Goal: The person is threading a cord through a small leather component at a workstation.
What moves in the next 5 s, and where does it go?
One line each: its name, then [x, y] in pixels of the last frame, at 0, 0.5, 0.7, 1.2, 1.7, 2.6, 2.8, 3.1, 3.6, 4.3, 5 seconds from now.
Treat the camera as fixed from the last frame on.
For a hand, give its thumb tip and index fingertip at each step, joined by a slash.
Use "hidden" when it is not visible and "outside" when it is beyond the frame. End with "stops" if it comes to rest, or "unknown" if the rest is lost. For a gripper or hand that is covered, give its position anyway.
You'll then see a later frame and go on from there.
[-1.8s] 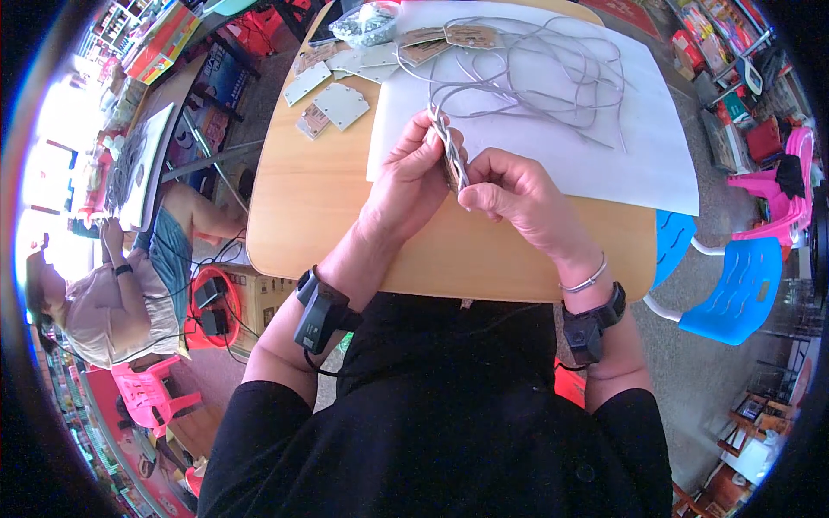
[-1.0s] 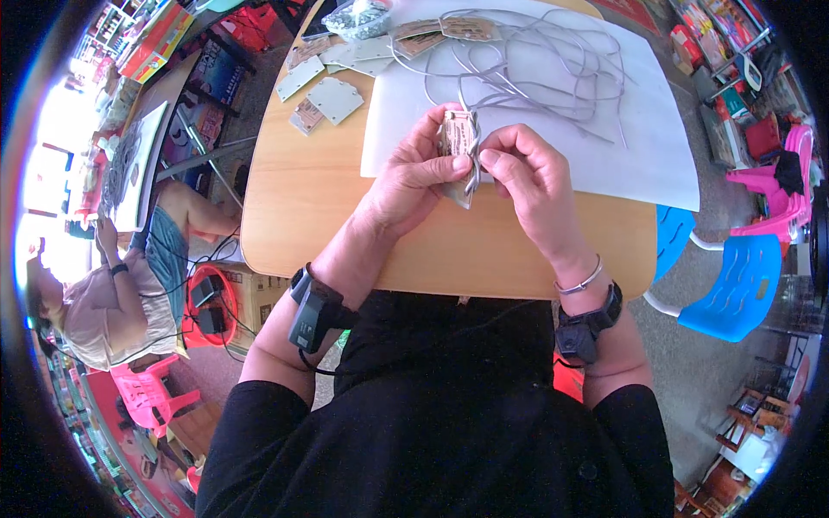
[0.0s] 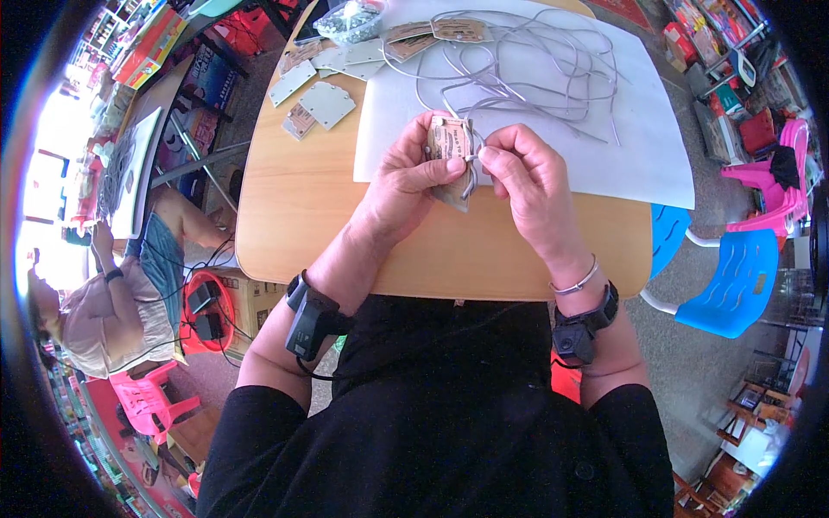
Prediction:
brown printed card piece with holes: [449, 148] [450, 156] [455, 159] [459, 161] [453, 157] [452, 158] [457, 164] [460, 173] [470, 190] [463, 232] [424, 218]
grey lacing cord: [471, 140] [477, 137] [482, 142] [482, 137] [480, 140] [479, 142] [482, 143] [488, 152] [507, 147] [480, 164] [394, 170]
left hand: [459, 165]/[451, 114] [470, 177]/[459, 135] [471, 175]/[463, 135] [477, 174]/[465, 134] [474, 172]/[461, 133] [471, 170]/[462, 134] [474, 180]/[469, 143] [476, 197]/[471, 154] [485, 213]/[479, 183] [483, 189]/[489, 188] [387, 165]/[412, 169]
right hand: [489, 151]/[489, 159] [487, 157]/[496, 152] [490, 155]/[501, 156] [492, 140]/[490, 149] [481, 151]/[497, 152] [493, 143]/[486, 156] [498, 140]/[488, 157] [489, 140]/[481, 162] [514, 130]/[498, 132] [481, 151]/[469, 148] [440, 254]/[467, 270]

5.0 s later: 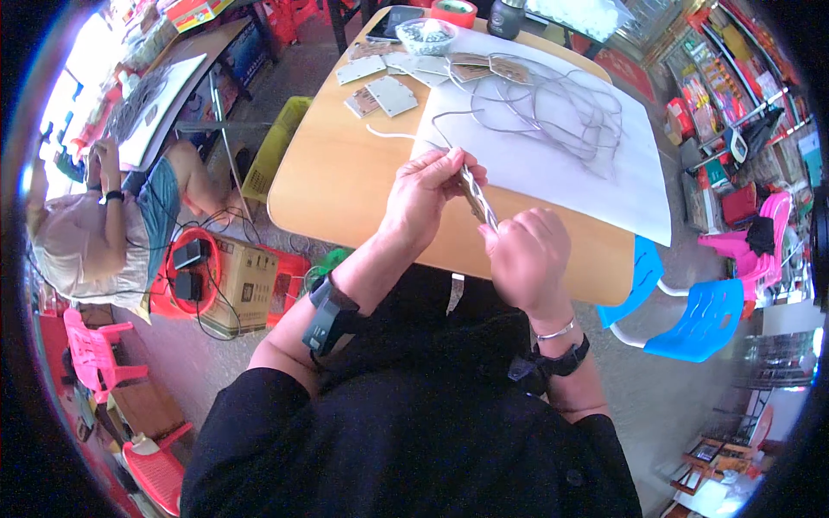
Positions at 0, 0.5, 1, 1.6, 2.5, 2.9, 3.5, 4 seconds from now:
brown printed card piece with holes: [475, 198] [482, 228] [452, 264] [391, 292] [451, 286] [442, 282] stops
grey lacing cord: [456, 158] [437, 181] [439, 187] [471, 256] [493, 240] [487, 237] [486, 248] [485, 235]
left hand: [454, 152]/[469, 161] [444, 183]/[462, 191] [456, 198]/[467, 211] [445, 259]/[440, 257] [491, 251]/[489, 252] [483, 239]/[486, 238] [482, 246]/[486, 240] [478, 243]/[482, 233]
right hand: [486, 227]/[505, 243] [482, 250]/[507, 249] [488, 266]/[502, 256] [502, 263]/[503, 250] [509, 246]/[508, 243] [511, 243]/[513, 237] [497, 265]/[492, 259] [510, 248]/[514, 228]

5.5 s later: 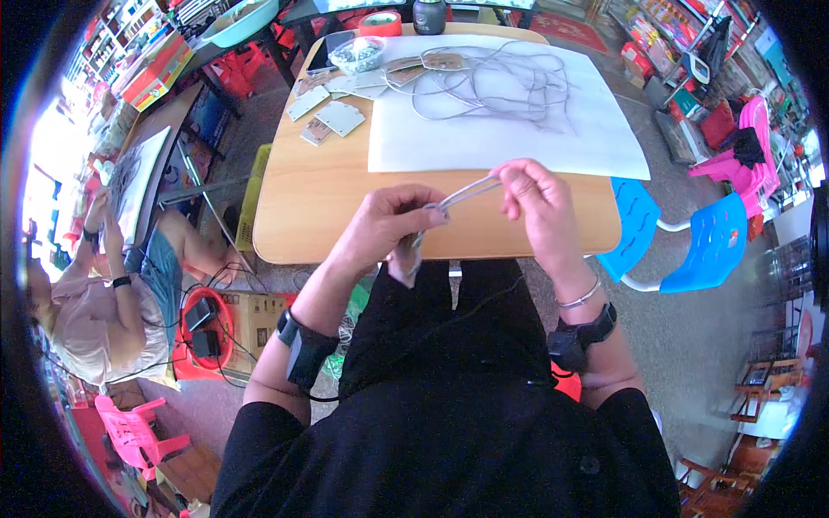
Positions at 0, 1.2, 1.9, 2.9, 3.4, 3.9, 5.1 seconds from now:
brown printed card piece with holes: [405, 259] [433, 254] [473, 256] [409, 178] [376, 164] [379, 166] [418, 159]
grey lacing cord: [464, 194] [470, 190] [486, 154] [432, 117] [418, 124] [402, 134] [422, 125]
left hand: [438, 217]/[443, 221] [466, 210]/[480, 218] [472, 235]/[483, 223] [420, 134]/[421, 136] [376, 115]/[386, 122] [385, 119]/[391, 124] [415, 131]/[418, 128]
right hand: [508, 171]/[494, 178] [481, 186]/[472, 186] [548, 93]/[529, 88] [432, 118]/[436, 132] [461, 114]/[456, 124] [427, 157]/[434, 191] [432, 141]/[438, 145]

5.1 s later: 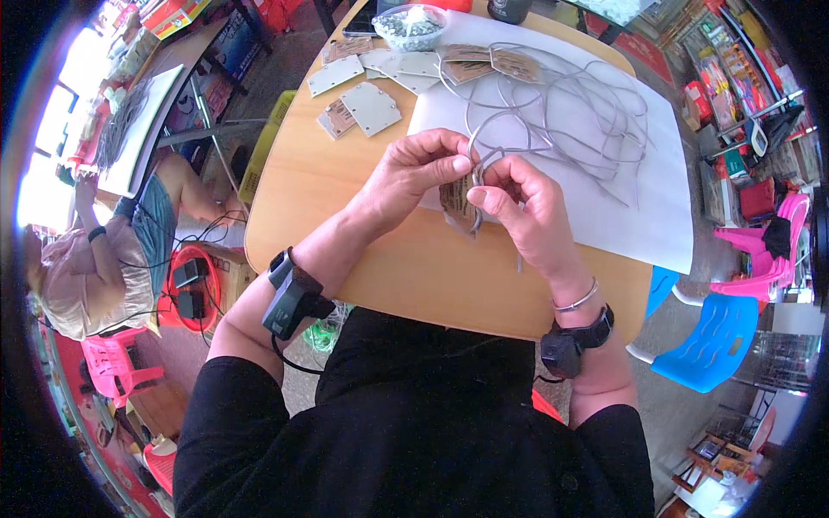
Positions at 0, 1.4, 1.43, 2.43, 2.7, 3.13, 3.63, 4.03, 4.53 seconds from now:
brown printed card piece with holes: [459, 201] [461, 192] [460, 192] [445, 175] [443, 175] [443, 189] [449, 207] stops
grey lacing cord: [475, 158] [482, 156] [481, 156] [460, 148] [459, 149] [457, 160] [471, 172] stops
left hand: [464, 163]/[469, 158] [465, 158]/[475, 150] [466, 157]/[475, 151] [445, 126]/[452, 135] [442, 123]/[450, 131] [449, 134]/[456, 134] [466, 151]/[469, 155] stops
right hand: [482, 187]/[488, 191] [496, 172]/[495, 176] [495, 172]/[494, 178] [482, 186]/[475, 190] [478, 193]/[472, 198] [471, 205]/[468, 210] [477, 196]/[470, 212] [478, 198]/[467, 208] [465, 202]/[455, 215]

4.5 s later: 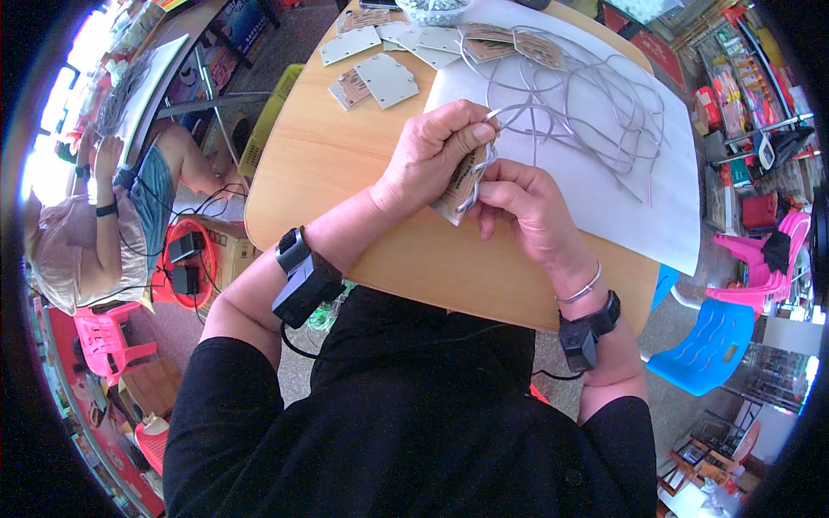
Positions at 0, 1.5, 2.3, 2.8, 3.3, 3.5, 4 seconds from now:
right hand: [485, 183]/[473, 196] [494, 174]/[487, 183] [489, 181]/[476, 192] [491, 179]/[487, 188] [502, 166]/[495, 176] [505, 166]/[499, 175] [516, 150]/[507, 160]

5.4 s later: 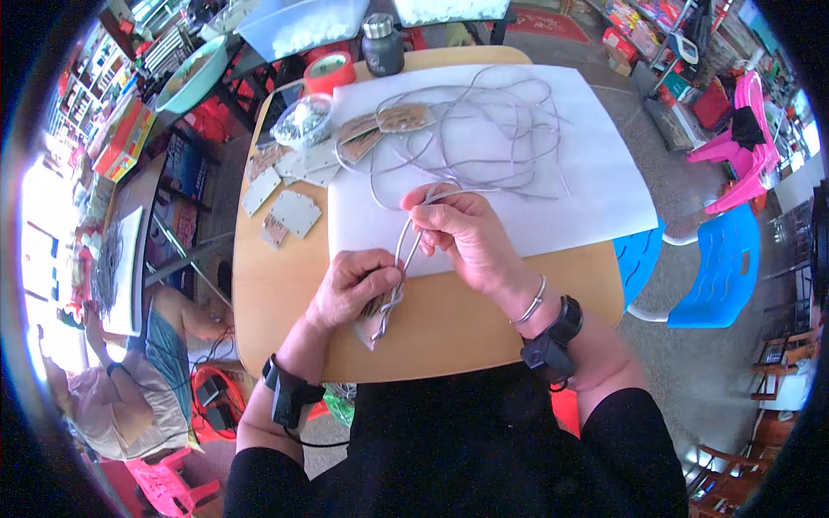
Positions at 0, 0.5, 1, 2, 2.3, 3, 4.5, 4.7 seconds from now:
brown printed card piece with holes: [376, 315] [371, 320] [371, 297] [375, 281] [377, 291] [395, 308] [360, 263] [368, 315]
grey lacing cord: [407, 240] [428, 220] [420, 203] [393, 226] [397, 234] [416, 248] [336, 209] [381, 250]
left hand: [397, 274]/[399, 280] [392, 281]/[392, 288] [383, 248]/[389, 244] [369, 235]/[376, 232] [377, 240]/[386, 242] [417, 282]/[419, 258] [333, 212]/[337, 220] [395, 274]/[397, 278]
right hand: [421, 211]/[409, 208] [466, 165]/[456, 171] [469, 157]/[460, 164] [389, 254]/[393, 263] [403, 227]/[403, 229] [416, 214]/[415, 220] [382, 295]/[409, 287] [387, 240]/[382, 246]

